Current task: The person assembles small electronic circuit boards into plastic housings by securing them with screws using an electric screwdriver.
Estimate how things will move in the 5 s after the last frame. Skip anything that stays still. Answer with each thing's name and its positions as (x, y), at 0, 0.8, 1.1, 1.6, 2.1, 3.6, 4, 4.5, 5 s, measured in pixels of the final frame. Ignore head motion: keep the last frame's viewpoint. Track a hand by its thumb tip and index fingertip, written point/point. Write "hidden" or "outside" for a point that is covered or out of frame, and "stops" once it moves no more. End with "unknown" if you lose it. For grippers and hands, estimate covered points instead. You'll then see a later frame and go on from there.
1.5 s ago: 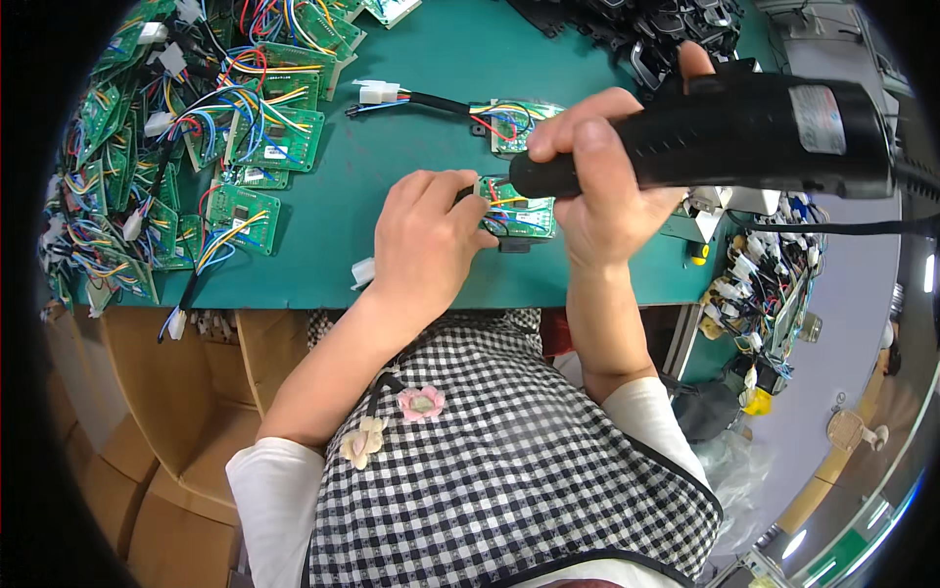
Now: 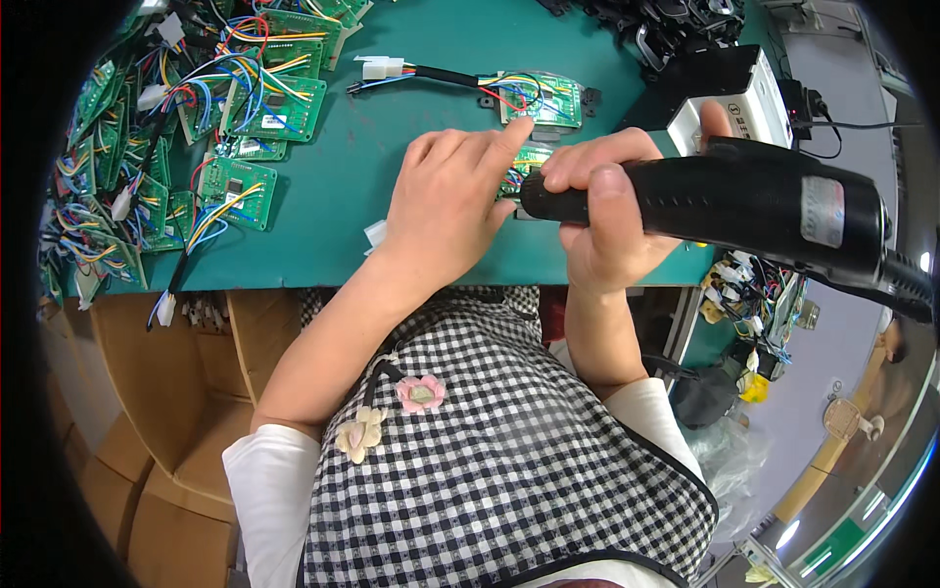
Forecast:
black electric screwdriver: (712, 198) (752, 222) (730, 210) (727, 218) (780, 262) (739, 212) (744, 200) (808, 239) (746, 224)
wired circuit board in black housing: (524, 169) (551, 81) stops
green circuit board with wires: (238, 194) (238, 194) (238, 194) (238, 194) (246, 209) (516, 209) (522, 206) (527, 193) (532, 196)
black plastic housing frame: hidden hidden hidden (487, 191) (507, 203) (516, 212) (520, 210) (525, 196) (529, 200)
left hand: (498, 201)/(529, 122) (498, 102)/(525, 61) outside (528, 258)/(533, 222) (228, 239)/(224, 177) (479, 239)/(507, 181) (483, 240)/(508, 179) (482, 220)/(507, 161) (489, 227)/(517, 171)
right hand: (589, 171)/(689, 101) (729, 203)/(768, 161) (677, 190)/(704, 150) (703, 197)/(734, 162) (769, 237)/(805, 214) (670, 178)/(738, 136) (648, 192)/(718, 117) (784, 203)/(820, 186) (633, 208)/(703, 139)

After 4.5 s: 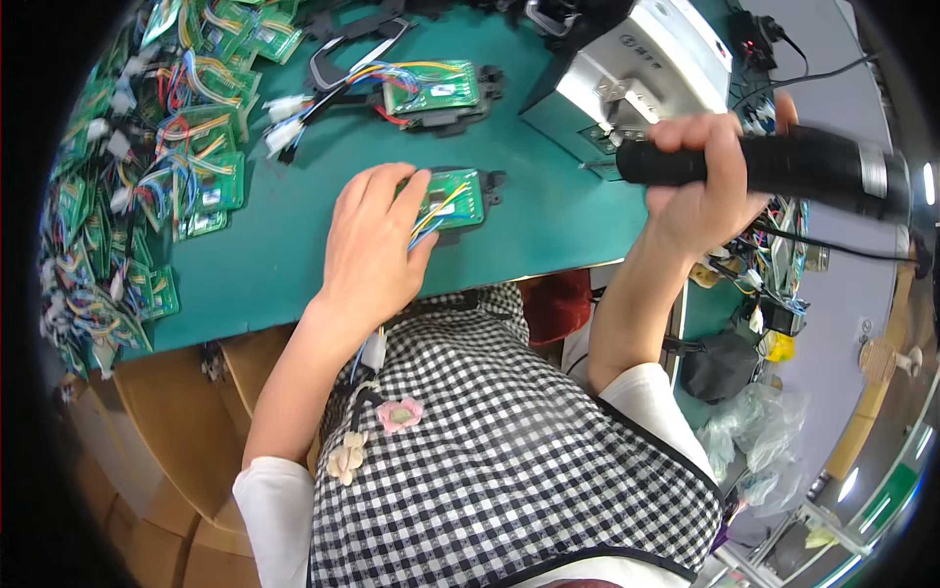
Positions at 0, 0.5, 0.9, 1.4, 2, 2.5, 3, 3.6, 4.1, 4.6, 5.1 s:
black electric screwdriver: (771, 163) (672, 164) (810, 186) (659, 132) (586, 176) (802, 161) (795, 155) (649, 176) (587, 134) (813, 169) (655, 208)
black plastic housing frame: (451, 203) (458, 205) (453, 199) (453, 205) (452, 223) (448, 209) (446, 205) (450, 197) (454, 214) (450, 187) (457, 185)
left hand: (418, 236)/(422, 174) (428, 241)/(436, 181) (421, 245)/(426, 163) (418, 237)/(408, 182) (433, 249)/(413, 210) (407, 246)/(399, 188) (407, 241)/(398, 188) (419, 232)/(404, 175) (435, 241)/(410, 167) (423, 228)/(406, 173) (412, 207)/(417, 166)
right hand: (721, 126)/(772, 99) (525, 186)/(597, 85) (779, 138)/(826, 126) (558, 108)/(652, 34) (426, 173)/(509, 67) (757, 114)/(808, 110) (737, 109)/(793, 96) (549, 162)/(678, 59) (423, 166)/(486, 45) (765, 116)/(836, 130) (548, 191)/(672, 100)

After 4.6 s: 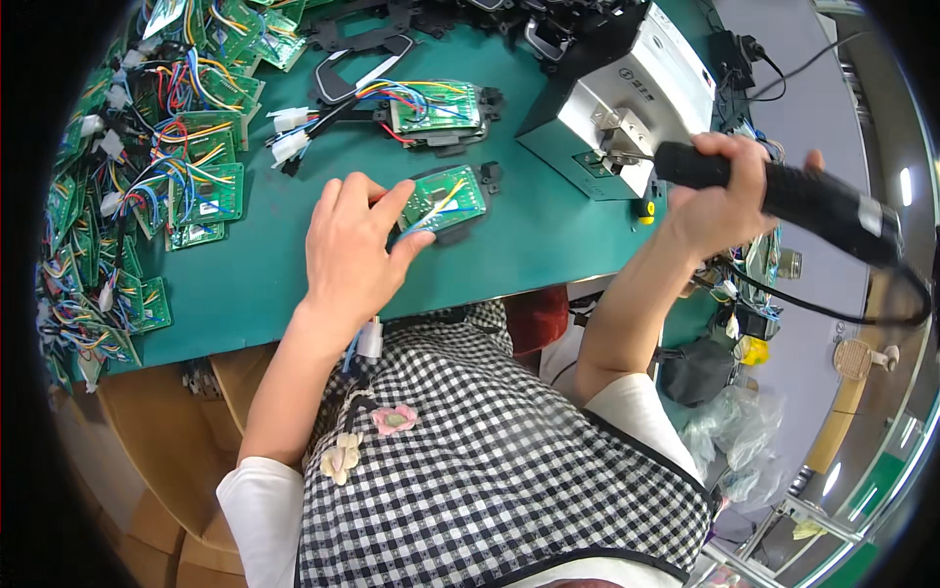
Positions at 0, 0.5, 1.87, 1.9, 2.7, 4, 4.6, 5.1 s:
black electric screwdriver: (786, 191) (645, 230) (680, 227) (675, 222) (768, 200) (718, 233) (706, 239) (708, 262)
green circuit board with wires: (442, 200) (446, 198) (442, 78) (433, 90) (457, 109) (457, 109) (448, 110) (412, 72)
black plastic housing frame: (446, 203) (453, 201) (448, 84) (439, 95) hidden (448, 198) (453, 113) (417, 79)
green circuit board with wires: (207, 193) (207, 193) (207, 193) (207, 193) hidden (358, 174) (423, 175) (467, 178)
black plastic housing frame: hidden hidden hidden hidden (531, 97) (473, 264) stops
left hand: (420, 242)/(406, 188) (409, 221)/(415, 182) (384, 65)/(392, 42) (396, 73)/(403, 52) (418, 93)/(452, 68) (324, 229)/(312, 148) (418, 143)/(421, 79) (418, 227)/(421, 148)
right hand: (744, 145)/(810, 155) (555, 215)/(663, 132) (649, 223)/(677, 157) (644, 218)/(673, 154) (720, 159)/(779, 143) (702, 230)/(736, 159) (691, 240)/(712, 170) (699, 260)/(731, 191)

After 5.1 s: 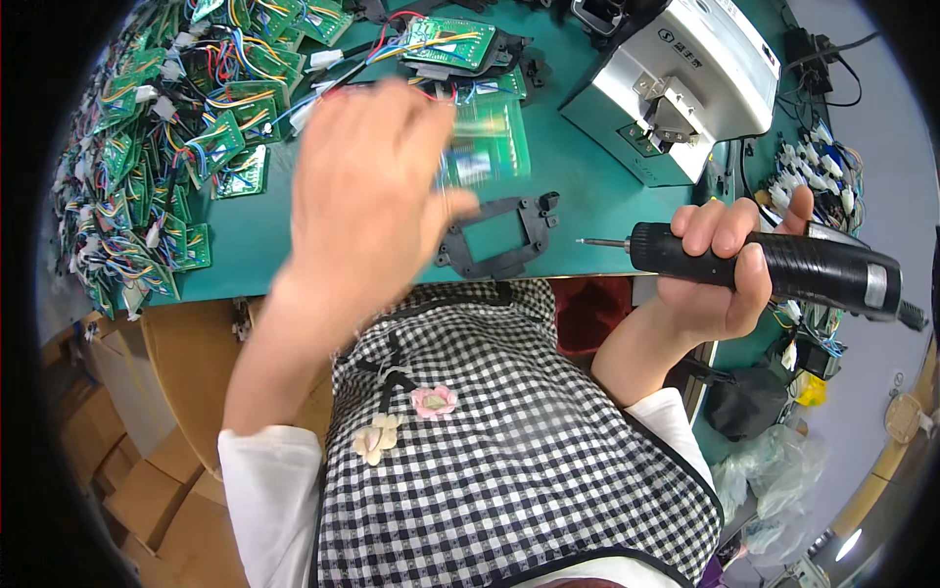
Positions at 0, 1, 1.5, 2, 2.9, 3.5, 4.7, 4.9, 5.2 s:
black electric screwdriver: (771, 265) (705, 159) (813, 249) (824, 145) (722, 222) (819, 109) (830, 187) (828, 125) (795, 205)
green circuit board with wires: (482, 141) (502, 234) (517, 232) (515, 215) (517, 213) (530, 207) (532, 197) (529, 191) (531, 188)
black plastic housing frame: (493, 237) (505, 234) (521, 234) (520, 220) (521, 217) (534, 211) (537, 201) (534, 195) (536, 193)
left hand: (447, 198)/(445, 115) (493, 277)/(482, 215) (499, 275)/(501, 204) (482, 257)/(491, 207) (485, 250)/(491, 193) (495, 239)/(507, 195) (505, 238)/(506, 196) (490, 232)/(497, 173) (478, 196)/(503, 167)
right hand: (759, 260)/(800, 182) (604, 155)/(677, 77) (794, 233)/(844, 175) (745, 93)/(819, 72) (579, 233)/(630, 136) (742, 66)/(786, 53) (747, 123)/(824, 98) (757, 79)/(822, 60) (744, 173)/(803, 119)

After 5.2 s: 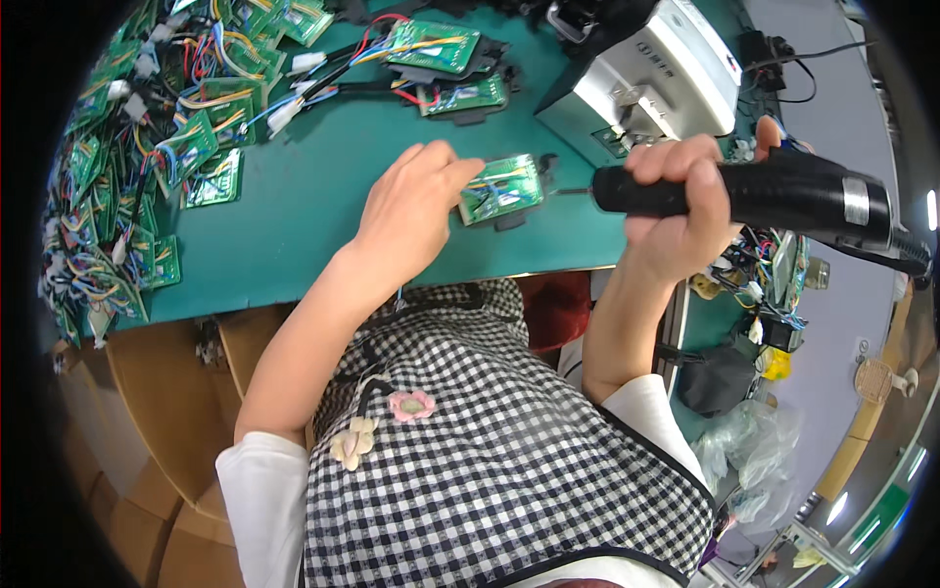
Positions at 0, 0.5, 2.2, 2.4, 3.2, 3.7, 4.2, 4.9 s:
black electric screwdriver: (752, 194) (652, 161) (662, 200) (686, 216) (691, 224) (682, 210) (689, 227) (716, 240)
green circuit board with wires: (499, 188) (493, 193) (442, 42) stops
black plastic housing frame: (504, 193) (496, 197) (449, 47) stops
green circuit board with wires: (186, 148) (186, 148) (186, 148) (186, 148) (186, 148) (186, 148) (186, 148) (153, 115)
black plastic housing frame: hidden hidden outside (492, 189) (448, 202) stops
small silver screw: hidden hidden hidden hidden hidden (440, 173) (438, 257) (481, 217)
left hand: (449, 197)/(473, 168) (449, 203)/(475, 183) outside (469, 169)/(476, 159) (381, 197)/(378, 195) (421, 170)/(444, 170) (452, 231)/(450, 208) (210, 161)/(141, 96)
right hand: (707, 168)/(759, 120) (522, 178)/(596, 87) (622, 187)/(657, 150) (643, 195)/(684, 162) (622, 200)/(699, 161) (672, 187)/(721, 125) (681, 221)/(709, 131) (728, 237)/(759, 166)

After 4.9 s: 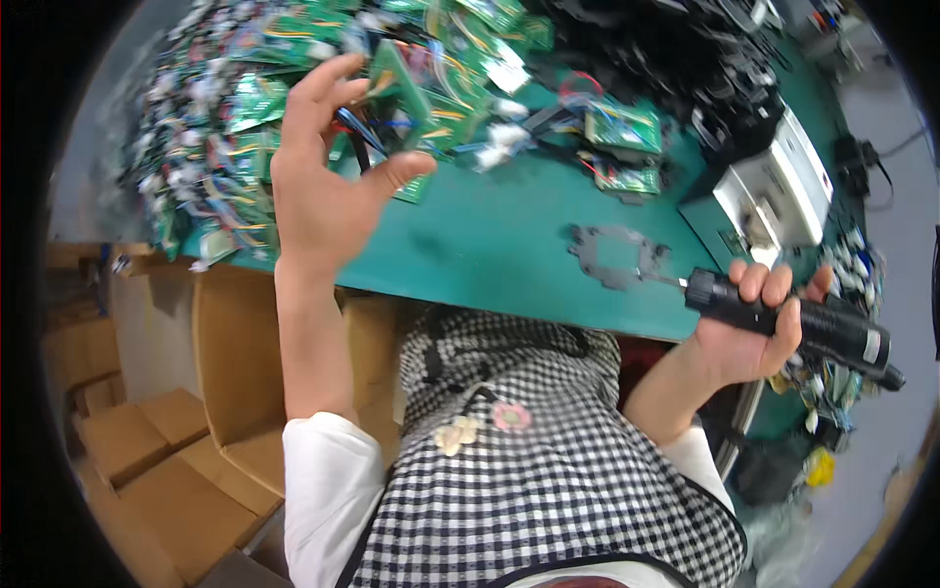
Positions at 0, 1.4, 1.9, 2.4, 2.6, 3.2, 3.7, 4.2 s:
black electric screwdriver: (793, 320) (809, 264) (833, 286) (780, 270) (773, 297) (833, 261) (730, 169) (683, 130)
green circuit board with wires: (397, 97) (611, 255) (615, 249) (614, 252) (612, 251) (609, 251) (608, 255) (611, 258)
left hand: (435, 160)/(380, 73) (589, 276)/(609, 228) (589, 269)/(607, 223) (584, 275)/(606, 232) (585, 271)/(606, 229) (574, 271)/(580, 235) (583, 278)/(587, 246) (583, 277)/(587, 248)
right hand: (801, 318)/(830, 266) (769, 239)/(814, 207) (796, 254)/(841, 225) (692, 262)/(747, 201) (663, 279)/(716, 206) (795, 227)/(844, 205) (635, 174)/(692, 114) (601, 187)/(622, 125)

